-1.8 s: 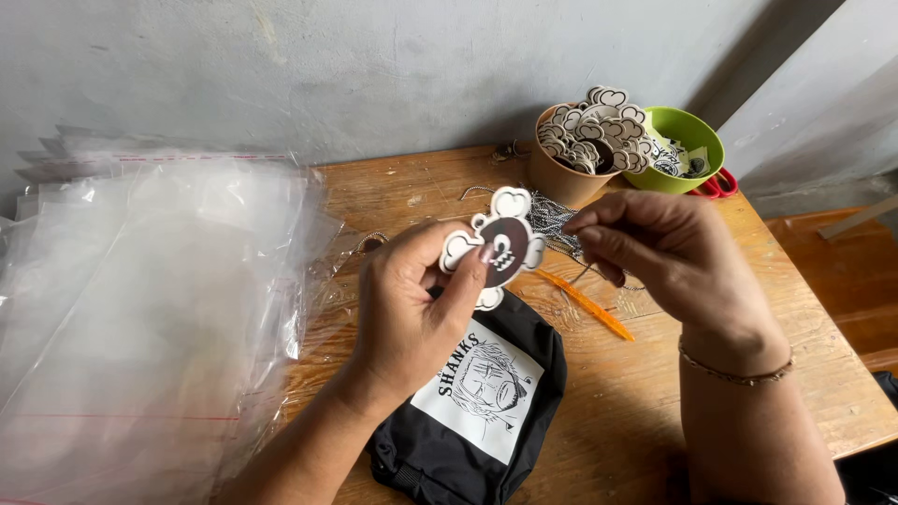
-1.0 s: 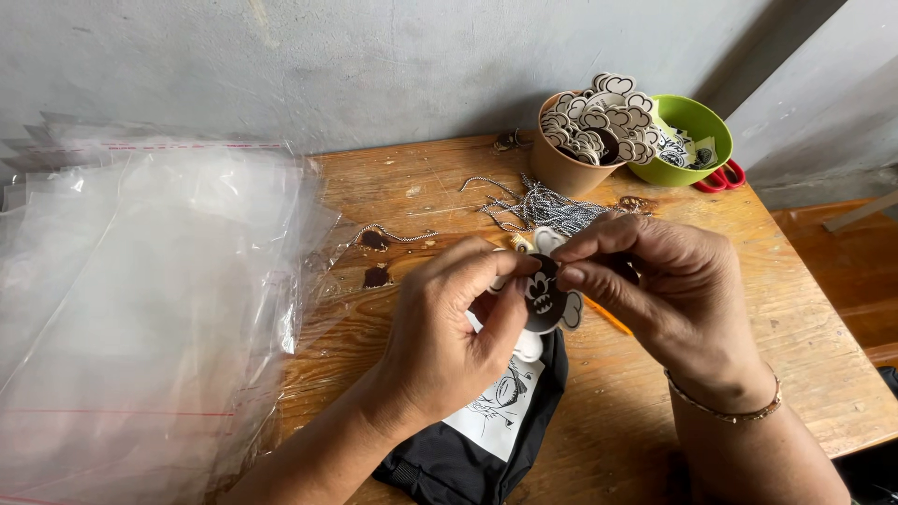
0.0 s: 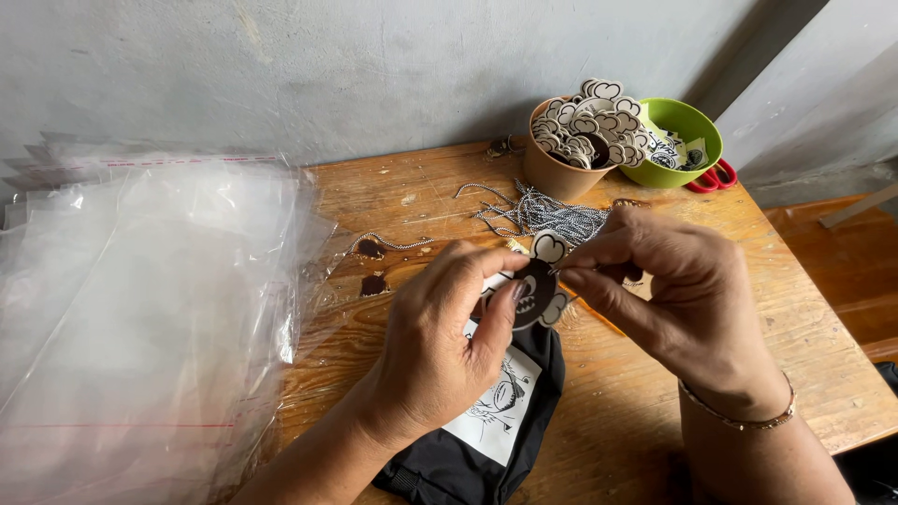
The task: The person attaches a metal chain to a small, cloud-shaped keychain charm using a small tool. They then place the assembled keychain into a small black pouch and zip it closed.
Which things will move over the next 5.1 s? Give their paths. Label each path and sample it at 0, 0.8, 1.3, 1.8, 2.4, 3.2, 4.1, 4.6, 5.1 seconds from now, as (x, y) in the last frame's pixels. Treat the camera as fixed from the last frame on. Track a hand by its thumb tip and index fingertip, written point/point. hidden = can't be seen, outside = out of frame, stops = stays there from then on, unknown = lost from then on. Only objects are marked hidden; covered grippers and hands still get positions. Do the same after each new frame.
skull-and-crossbones charm: (530, 292) (520, 285) (521, 293) (529, 302) (521, 289) (525, 286) (525, 291) (525, 276) (526, 271)
left hand: (513, 285)/(520, 262) (522, 283)/(520, 264) (525, 286)/(522, 275) (529, 292)/(525, 281) (518, 285)/(513, 274) (523, 290)/(519, 273) (519, 289)/(516, 277) (515, 279)/(507, 271) (521, 285)/(515, 279)
right hand: (565, 274)/(573, 283) (537, 267)/(543, 270) (535, 264)/(537, 256) (541, 275)/(541, 271) (534, 267)/(538, 262) (532, 269)/(533, 256) (537, 271)/(536, 264) (551, 275)/(559, 261) (535, 281)/(537, 267)

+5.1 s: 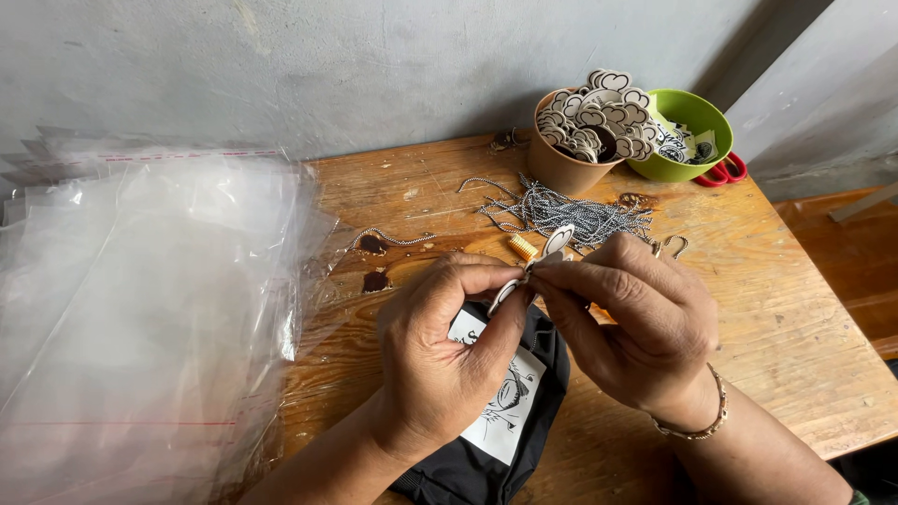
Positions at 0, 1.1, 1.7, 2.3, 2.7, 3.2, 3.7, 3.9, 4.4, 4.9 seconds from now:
skull-and-crossbones charm: (530, 269) (546, 334) (528, 319) (528, 318) (532, 324) (550, 323) (555, 333) (548, 332) (559, 337) (552, 305)
short metal ball chain: hidden hidden (559, 314) (559, 313) (559, 326) (557, 343) (556, 361) (554, 326) (548, 307) hidden
left hand: (525, 284)/(519, 278) (519, 295)/(543, 288) (511, 283)/(528, 278) (523, 283)/(531, 288) (511, 280)/(522, 291) (538, 299)/(544, 290) (536, 293)/(533, 291) (530, 290)/(535, 287) (537, 298)/(540, 302) (526, 290)/(525, 286)
right hand: (539, 279)/(542, 265) (544, 301)/(542, 289) (532, 280)/(528, 279) (540, 277)/(536, 269) (536, 284)/(530, 274) (554, 277)/(548, 277) (550, 283)/(535, 277) (545, 283)/(537, 259) (556, 298)/(558, 296) (551, 285)/(536, 280)

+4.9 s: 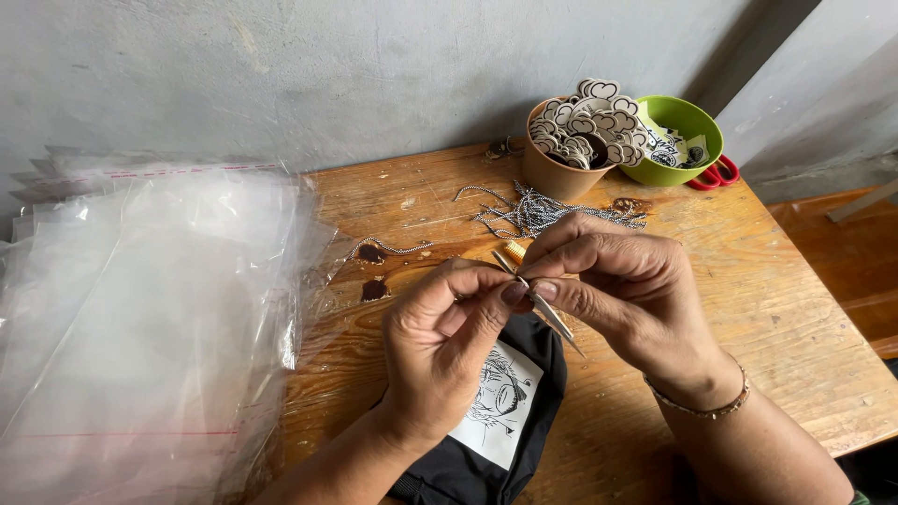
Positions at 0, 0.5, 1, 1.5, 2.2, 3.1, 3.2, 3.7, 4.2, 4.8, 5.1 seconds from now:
skull-and-crossbones charm: (544, 309) (514, 291) (504, 312) (513, 285) (480, 370) (480, 370) (480, 370) (480, 370) (498, 386) (493, 357) (495, 322)
short metal ball chain: hidden hidden hidden (500, 260) hidden (508, 247) (502, 248) (500, 251) (500, 253) (524, 278) (538, 292)
black pouch with white printed label: (481, 410) (481, 410) (481, 410) (481, 410) (481, 410) (481, 410) (481, 410) (467, 398) stops
left hand: (517, 294)/(516, 291) (490, 289)/(494, 286) (479, 294)/(483, 291) (467, 271)/(479, 260) (452, 250)/(454, 260) (488, 364)/(453, 307) (489, 358)/(450, 293) (463, 362)/(443, 307) (477, 423)/(486, 366) (470, 372)/(472, 358) (464, 329)/(482, 343)
right hand: (540, 289)/(526, 285) (525, 283)/(506, 281) (511, 295)/(506, 293) (516, 255)/(510, 253) (511, 297)/(478, 292) (509, 245)/(518, 263) (502, 257)/(512, 268) (501, 258)/(512, 272) (503, 260)/(504, 269) (500, 272)/(504, 284) (501, 308)/(484, 300)

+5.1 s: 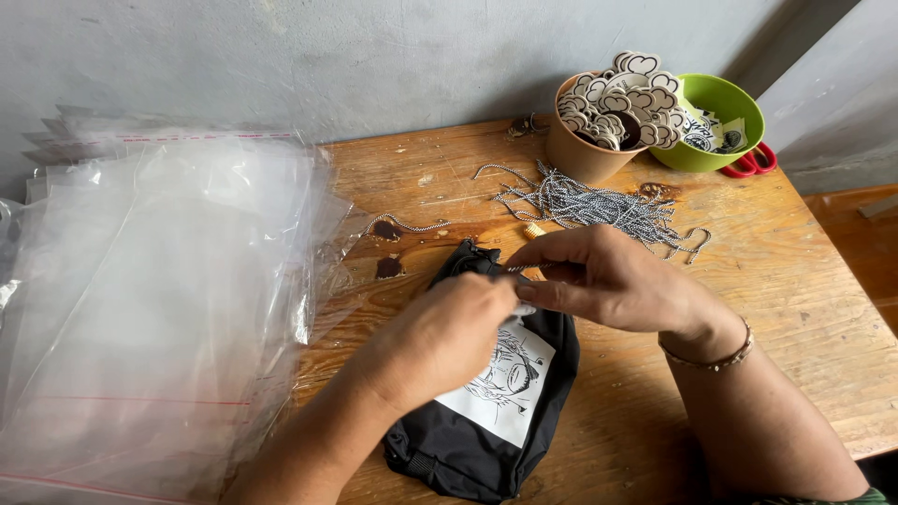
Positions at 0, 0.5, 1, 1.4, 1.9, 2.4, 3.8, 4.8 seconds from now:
skull-and-crossbones charm: (516, 306) (525, 252) (521, 256) (508, 275) (525, 277) (545, 286) (562, 291) (581, 294)
short metal ball chain: (561, 277) (586, 305) (591, 293) (621, 289) hidden hidden (568, 307) (602, 328)
left hand: (480, 311)/(498, 326) (513, 265)/(486, 179) (515, 274)/(505, 257) (512, 257)/(503, 261) (532, 277)/(521, 270) (545, 289)/(527, 286) (539, 301)/(533, 298) (548, 318)/(545, 321)
right hand: (521, 292)/(502, 282) (575, 220)/(579, 244) (565, 235)/(562, 245) (583, 225)/(555, 231) (567, 297)/(563, 265) (588, 302)/(585, 279) (586, 318)/(577, 289) (577, 321)/(585, 317)

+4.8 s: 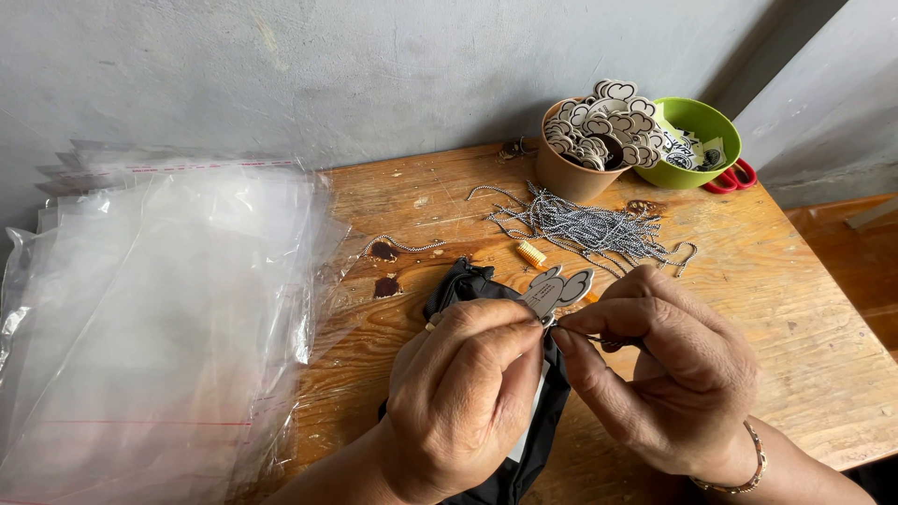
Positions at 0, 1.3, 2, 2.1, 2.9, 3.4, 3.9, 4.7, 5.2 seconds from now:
skull-and-crossbones charm: (547, 297) (565, 356) (570, 322) (550, 299) (527, 327) (507, 345) (489, 361) (519, 361) (518, 349)
short metal ball chain: (586, 337) (568, 322) (558, 298) (544, 282) (503, 273) (542, 341) (460, 324) (469, 306) (473, 297)
left hand: (534, 327)/(531, 330) (531, 319)/(560, 285) (538, 303)/(532, 304) (517, 286)/(517, 282) (475, 246)/(484, 260) (481, 253)/(482, 259) (493, 271)/(498, 274) (481, 279)/(486, 289) (465, 291)/(467, 294)
right hand: (563, 331)/(571, 327) (583, 325)/(579, 324) (583, 296)/(557, 290) (590, 276)/(554, 275) (552, 287)/(542, 293) (538, 291)/(498, 307) (490, 328)/(488, 314) (512, 291)/(489, 295) (477, 311)/(466, 317)

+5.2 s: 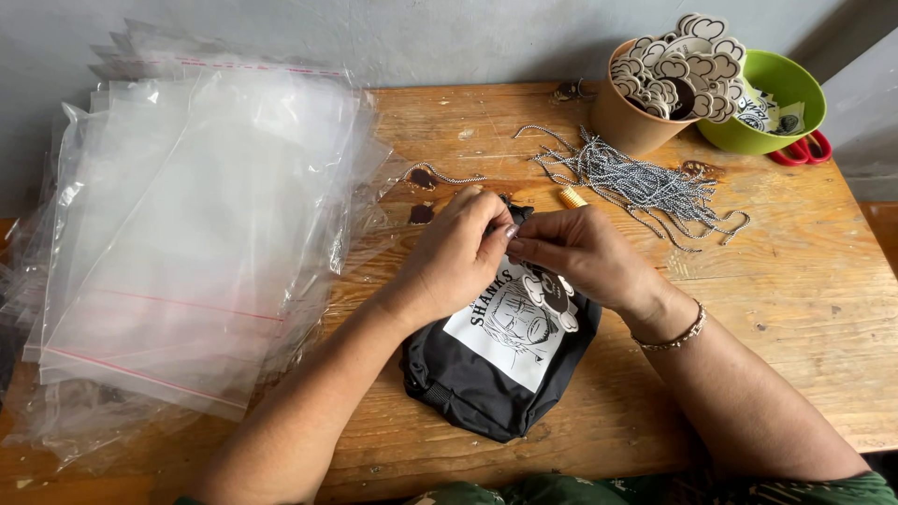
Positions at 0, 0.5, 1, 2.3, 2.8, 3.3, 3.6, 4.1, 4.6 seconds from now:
skull-and-crossbones charm: (549, 290) (582, 283) (615, 276) hidden (639, 227) (647, 206) (648, 213) (654, 220) (614, 326)
short metal ball chain: (511, 234) hidden hidden hidden hidden hidden hidden hidden (608, 262)
black pouch with white printed label: (501, 334) (511, 323) (500, 314) (527, 351) (541, 353) (554, 327) (565, 299) (567, 310) (553, 312)
left hand: (504, 226)/(505, 229) (505, 261)/(478, 237) (501, 248)/(490, 237) (556, 274)/(554, 246) (521, 280)/(532, 264) (574, 304)/(567, 261) (571, 319)/(582, 284) (550, 298)/(556, 282) (553, 263)/(551, 266)
right hand: (512, 249)/(499, 254) (575, 257)/(569, 259) (565, 246)/(534, 215) (580, 276)/(606, 285) (572, 274)/(556, 245) (592, 252)/(584, 221) (600, 265)/(576, 241) (586, 271)/(584, 240) (588, 281)/(561, 214)

